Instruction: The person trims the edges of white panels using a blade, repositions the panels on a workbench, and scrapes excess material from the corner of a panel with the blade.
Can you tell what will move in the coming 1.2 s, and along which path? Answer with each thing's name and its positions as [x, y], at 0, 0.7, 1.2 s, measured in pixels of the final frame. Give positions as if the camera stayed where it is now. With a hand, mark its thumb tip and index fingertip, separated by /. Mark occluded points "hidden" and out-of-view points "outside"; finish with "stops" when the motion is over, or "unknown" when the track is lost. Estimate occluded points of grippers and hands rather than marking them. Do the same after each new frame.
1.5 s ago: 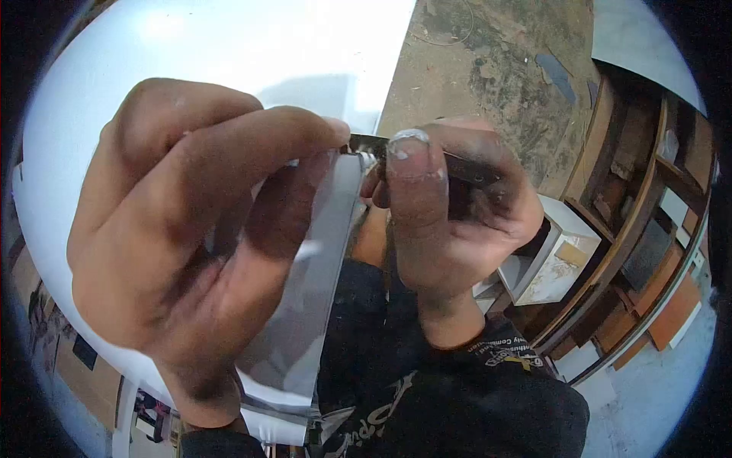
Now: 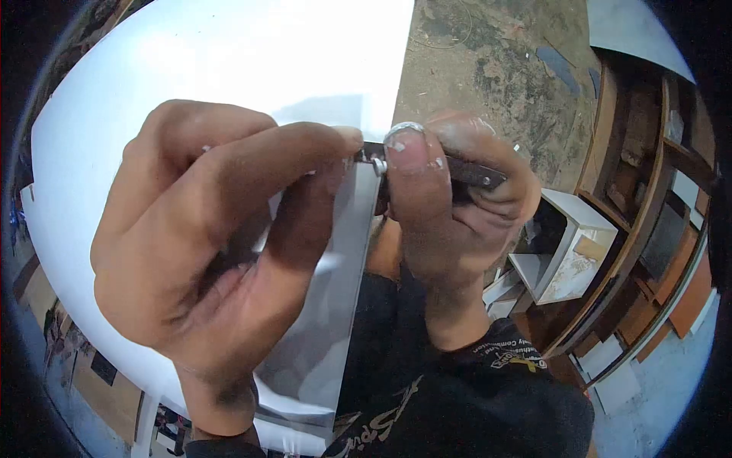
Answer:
right hand: [396, 149]/[395, 150] [400, 166]/[402, 154] [391, 138]/[399, 144]

